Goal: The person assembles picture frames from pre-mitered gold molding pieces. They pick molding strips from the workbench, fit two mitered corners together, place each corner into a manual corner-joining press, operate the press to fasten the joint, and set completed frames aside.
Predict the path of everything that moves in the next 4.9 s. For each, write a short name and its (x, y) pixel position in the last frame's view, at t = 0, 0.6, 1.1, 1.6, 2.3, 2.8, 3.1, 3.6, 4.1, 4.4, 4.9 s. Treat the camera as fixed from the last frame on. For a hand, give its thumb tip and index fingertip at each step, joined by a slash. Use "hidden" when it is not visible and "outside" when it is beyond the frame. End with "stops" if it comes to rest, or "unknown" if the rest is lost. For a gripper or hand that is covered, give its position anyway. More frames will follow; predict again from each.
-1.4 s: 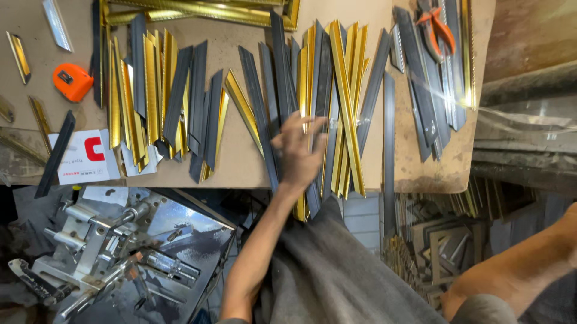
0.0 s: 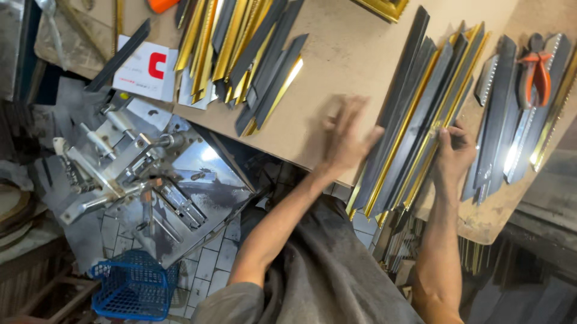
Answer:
bundle of long gold and gray molding strips: (422, 121) (411, 140) stops
short gold molding piece: hidden (288, 84) (235, 185) (179, 208) (167, 198) (170, 196) (169, 197) (170, 187) (166, 186) (193, 235) hidden
long gold molding piece: hidden (490, 91) (438, 161) (343, 175) (223, 193) (214, 192) (222, 193) (211, 187) (224, 184) (241, 217) (335, 97)
left hand: (376, 128)/(364, 96) (264, 120)/(261, 108) (238, 212)/(235, 203) (192, 240)/(178, 229) (177, 200)/(159, 196) (178, 203)/(164, 198) (176, 197)/(161, 193) (179, 201)/(168, 193) (175, 202)/(163, 195) (192, 255)/(183, 253) (287, 148)/(279, 124)
right hand: (441, 125)/(449, 119) (483, 122)/(501, 114) (423, 101)/(453, 88) (345, 144)/(325, 133) (210, 173)/(200, 165) (215, 175)/(201, 168) (208, 172)/(199, 166) (209, 173)/(203, 168) (218, 180)/(205, 166) (300, 201)/(286, 195) (355, 95)/(379, 77)

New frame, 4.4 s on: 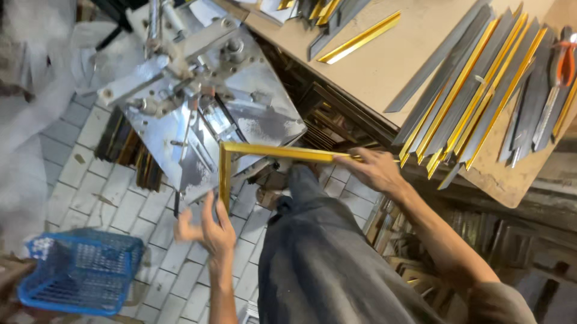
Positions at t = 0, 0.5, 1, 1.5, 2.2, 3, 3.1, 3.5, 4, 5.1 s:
short gold molding piece: (225, 176) hidden hidden hidden hidden hidden hidden hidden hidden (255, 105)
long gold molding piece: (293, 154) (409, 46) (401, 59) (401, 59) (401, 59) (401, 59) (401, 59) (401, 59) (403, 30) (285, 194)
short gold molding piece: (361, 38) (352, 48) (288, 123) (202, 124) (204, 115) (203, 114) (201, 120) (202, 270) (215, 269) (170, 303)
long gold molding piece: (437, 56) (437, 56) (458, 130) (292, 120) (289, 112) (291, 110) (288, 111) (248, 204) (257, 191) (173, 197)
left hand: (217, 200)/(208, 195) (340, 98)/(343, 68) (274, 148)/(269, 139) (204, 153)/(194, 146) (206, 131)/(194, 120) (206, 133)/(195, 124) (205, 142)/(195, 134) (243, 194)/(253, 174) (254, 186)/(252, 174) (186, 197)/(165, 184)
right hand: (344, 156)/(332, 146) (409, 61)/(436, 46) (486, 89)/(482, 85) (283, 131)/(273, 117) (244, 109)/(238, 97) (248, 111)/(246, 93) (261, 120)/(255, 92) (299, 174)/(290, 154) (392, 69)/(400, 60) (293, 123)/(277, 109)

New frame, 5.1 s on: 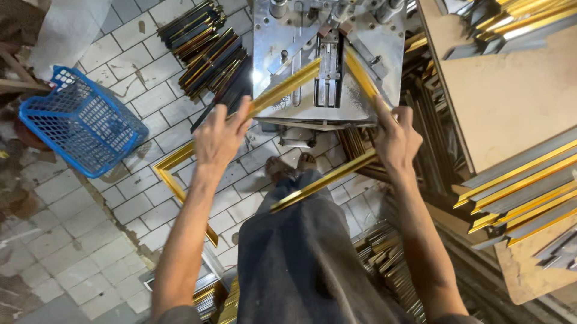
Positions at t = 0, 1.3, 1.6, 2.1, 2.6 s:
short gold molding piece: (363, 81) (351, 66) (351, 66) (352, 67) (354, 59)
long gold molding piece: (334, 176) (331, 165) (332, 162) (332, 150) (322, 156)
short gold molding piece: (185, 202) (239, 185) (238, 186) (240, 180) (240, 179)
long gold molding piece: (239, 115) (256, 107) (257, 107) (260, 108) (274, 90)
left hand: (251, 123)/(246, 98) (303, 73)/(301, 60) (304, 75)/(302, 61) (309, 75)/(307, 63) (271, 139)/(243, 135)
right hand: (383, 119)/(382, 97) (350, 78)/(355, 64) (352, 79)/(356, 68) (356, 79)/(358, 67) (359, 70)/(365, 59)

